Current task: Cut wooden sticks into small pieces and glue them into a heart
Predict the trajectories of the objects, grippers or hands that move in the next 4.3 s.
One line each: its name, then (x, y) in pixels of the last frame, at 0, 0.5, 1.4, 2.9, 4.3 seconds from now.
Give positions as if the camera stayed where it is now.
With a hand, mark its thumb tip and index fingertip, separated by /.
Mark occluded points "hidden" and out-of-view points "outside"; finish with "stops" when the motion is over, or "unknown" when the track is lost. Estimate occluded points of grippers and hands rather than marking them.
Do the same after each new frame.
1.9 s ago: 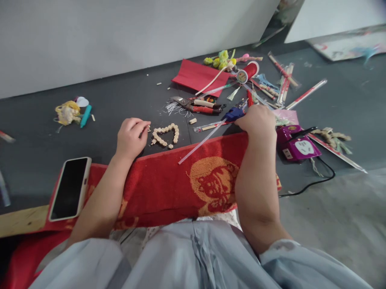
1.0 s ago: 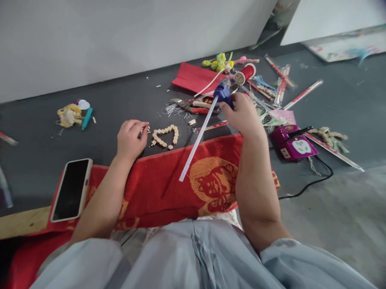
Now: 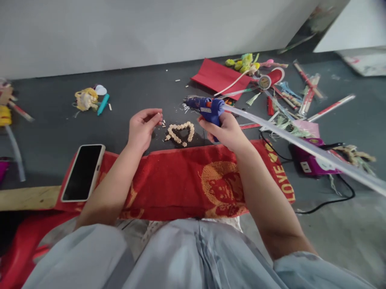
blue hot glue gun: (209, 108) (202, 111) (203, 116) stops
small wooden stick bundle: (161, 114) (162, 116) (130, 106) hidden (154, 114)
left hand: (162, 115)/(160, 111) (162, 115)/(161, 114) (131, 108)/(130, 106) (159, 124)/(160, 128) (154, 110)/(156, 110)
right hand: (197, 122)/(201, 124) (193, 121)/(193, 130) (192, 126)/(198, 136) (192, 131)/(200, 141) (190, 127)/(195, 136)

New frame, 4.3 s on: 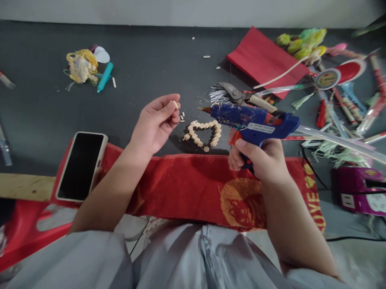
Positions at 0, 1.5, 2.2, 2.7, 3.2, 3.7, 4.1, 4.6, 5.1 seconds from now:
blue hot glue gun: (255, 125) (248, 131) stops
small wooden stick bundle: (176, 104) (189, 118) (187, 117) (189, 118) (187, 117) (188, 118) (187, 117) (189, 119) (184, 115)
left hand: (176, 100)/(178, 99) (194, 118)/(187, 111) (192, 116)/(183, 108) (195, 119)/(185, 111) (192, 119)/(184, 109) (193, 120)/(185, 111) (193, 118)/(182, 110) (195, 120)/(184, 112) (189, 111)/(178, 107)
right hand: (233, 139)/(231, 148) (231, 147)/(236, 166) (230, 149)/(235, 167) (230, 148)/(236, 167) (230, 149)/(235, 166) (230, 148)/(236, 165) stops

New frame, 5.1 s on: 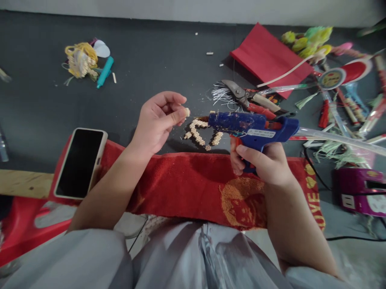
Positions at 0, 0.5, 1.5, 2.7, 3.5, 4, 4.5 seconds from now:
blue hot glue gun: (254, 130) (276, 123) hidden (284, 146) stops
small wooden stick bundle: (187, 112) (183, 109) (173, 101) (167, 93) (187, 111) (195, 121) (197, 124)
left hand: (192, 108)/(180, 103) (188, 110)/(177, 101) (177, 100)/(167, 94) (172, 92)/(161, 92) (190, 110)/(181, 105) (196, 122)/(189, 112) (198, 127)/(193, 117)
right hand: (234, 146)/(239, 162) (260, 141)/(268, 136) (235, 126)/(229, 126) (180, 119)/(178, 122) (199, 131)/(194, 127) (201, 132)/(198, 122) (195, 132)/(198, 123)

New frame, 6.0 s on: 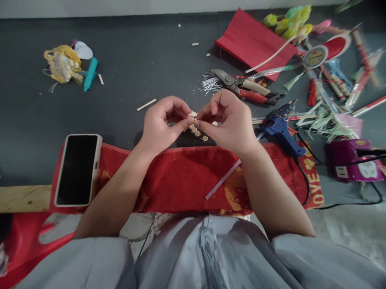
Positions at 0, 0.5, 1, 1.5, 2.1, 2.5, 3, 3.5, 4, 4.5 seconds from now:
left hand: (200, 121)/(188, 115) (199, 120)/(185, 117) (196, 113)/(183, 110) (198, 114)/(187, 111) (199, 116)/(188, 108) (199, 118)/(187, 112) (197, 115)/(189, 110) (197, 115)/(192, 118) (191, 117)/(191, 120) (198, 116)/(193, 117)
right hand: (190, 124)/(209, 116) (192, 123)/(201, 114) (189, 116)/(195, 119) (190, 116)/(195, 118) (190, 117)/(196, 119) (191, 119)/(195, 121) stops

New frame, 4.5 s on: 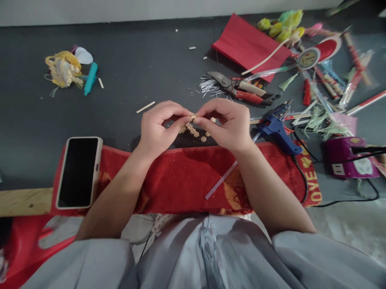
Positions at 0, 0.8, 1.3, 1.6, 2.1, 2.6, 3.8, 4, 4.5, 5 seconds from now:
left hand: (196, 118)/(191, 118) (195, 117)/(194, 113) (193, 117)/(192, 105) (193, 117)/(192, 106) (195, 114)/(192, 109) (196, 118)/(194, 121) (198, 125)/(194, 118) (197, 125)/(195, 118) (198, 120)/(197, 119) (197, 120)/(191, 120)
right hand: (192, 119)/(194, 121) (194, 119)/(189, 114) (194, 119)/(192, 117) (194, 119)/(192, 118) (194, 121)/(191, 116) (192, 121)/(189, 118) (192, 121)/(190, 112) (193, 121)/(189, 112) (194, 120)/(189, 116) (190, 123)/(189, 118)

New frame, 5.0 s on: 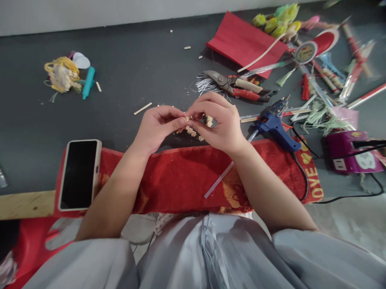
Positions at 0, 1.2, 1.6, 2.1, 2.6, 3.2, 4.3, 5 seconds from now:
blue hot glue gun: (273, 124) (273, 124) (273, 124) (272, 123) (272, 123) (294, 113) (232, 99) (221, 108)
small wooden stick bundle: (187, 119) (186, 118) (185, 120) (180, 114) (182, 115) (183, 116) (172, 108) (173, 108)
left hand: (191, 120)/(187, 120) (194, 119)/(187, 124) (186, 120)/(185, 122) (182, 115)/(180, 115) (183, 117)/(181, 118) (184, 118)/(182, 118) (173, 109)/(171, 110) (173, 108)/(170, 110)
right hand: (185, 123)/(184, 118) (185, 125)/(185, 120) (182, 124)/(181, 119) (217, 117)/(213, 114) (269, 135)/(283, 130) (284, 127)/(290, 128) (220, 113)/(211, 123) (217, 122)/(212, 137)

